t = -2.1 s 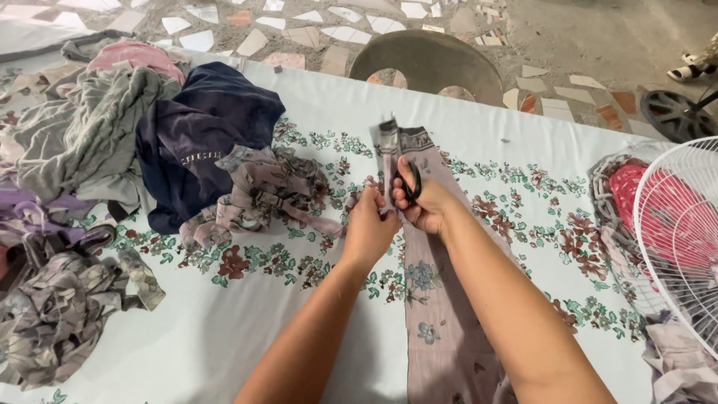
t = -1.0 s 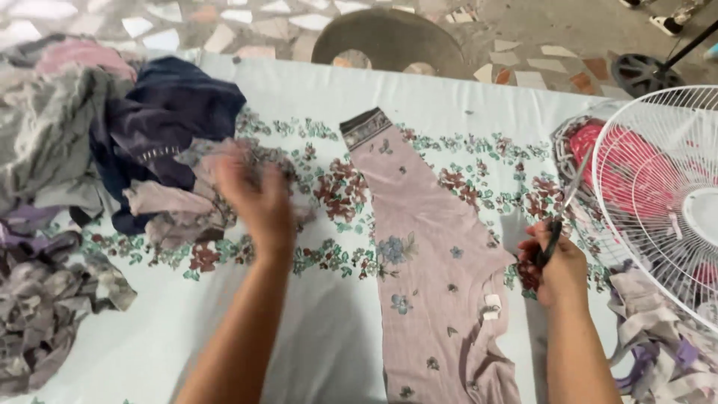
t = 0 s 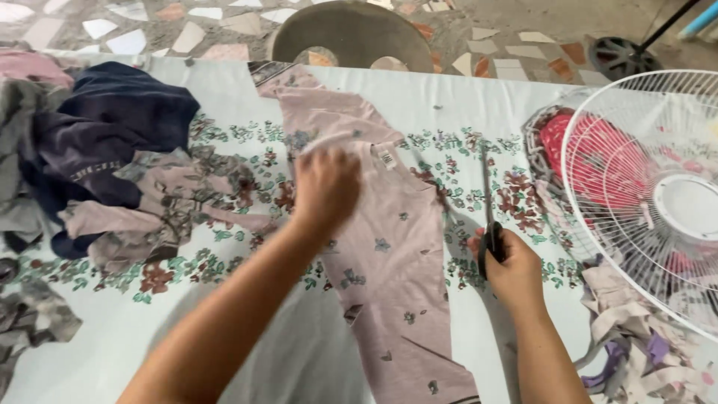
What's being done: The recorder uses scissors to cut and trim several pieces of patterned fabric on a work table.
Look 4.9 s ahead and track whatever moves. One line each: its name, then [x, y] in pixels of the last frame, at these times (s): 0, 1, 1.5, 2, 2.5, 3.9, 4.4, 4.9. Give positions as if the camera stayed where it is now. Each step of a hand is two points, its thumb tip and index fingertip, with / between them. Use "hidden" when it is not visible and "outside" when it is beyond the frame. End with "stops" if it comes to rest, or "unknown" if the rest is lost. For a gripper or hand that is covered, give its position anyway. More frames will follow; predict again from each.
black-handled scissors: [489, 219] [433, 240] [427, 265] [397, 310] [398, 341] [379, 354] stops
pink floral garment piece: [376, 224] [344, 203] [343, 190] [341, 174] [335, 172] [341, 190] stops
left hand: [352, 178]/[348, 167] [370, 254]/[365, 225] [338, 239]/[318, 206] [354, 235]/[357, 232] [352, 234]/[360, 217] [350, 301]/[349, 259] [347, 308]/[353, 263] [346, 311]/[354, 269]
right hand: [469, 242]/[478, 239] [425, 274]/[432, 268] [413, 290]/[411, 282] [418, 326]/[381, 344] [431, 374]/[386, 373] [399, 373]/[369, 402] [389, 369]/[374, 403] [390, 374]/outside

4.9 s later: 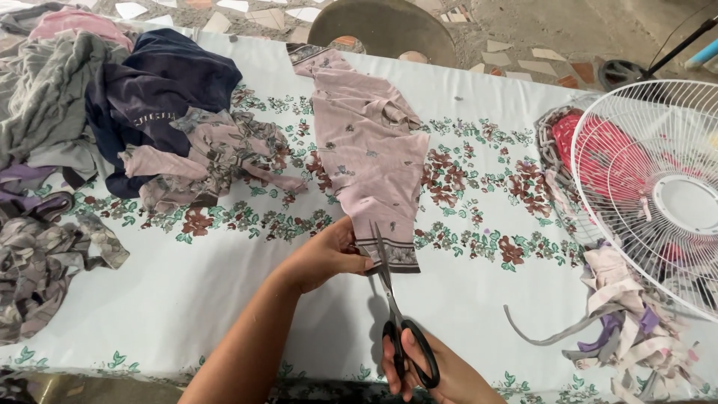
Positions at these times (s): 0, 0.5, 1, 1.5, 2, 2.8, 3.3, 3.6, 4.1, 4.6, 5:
left hand: [368, 266]/[376, 233] [373, 271]/[376, 234] [373, 274]/[380, 231] [373, 268]/[377, 231] [376, 272]/[380, 229] [383, 296]/[394, 240] [383, 296]/[395, 237] [358, 220]/[374, 225] [382, 274]/[388, 240] [385, 278]/[389, 235] [384, 282]/[388, 241]
right hand: [407, 324]/[387, 355] [411, 325]/[388, 356] [412, 330]/[384, 356] [407, 327]/[389, 358] [407, 328]/[392, 360] [417, 315]/[397, 350] [405, 316]/[405, 353] [404, 327]/[408, 362] [419, 319]/[400, 354] [409, 315]/[393, 347] [403, 316]/[393, 348]

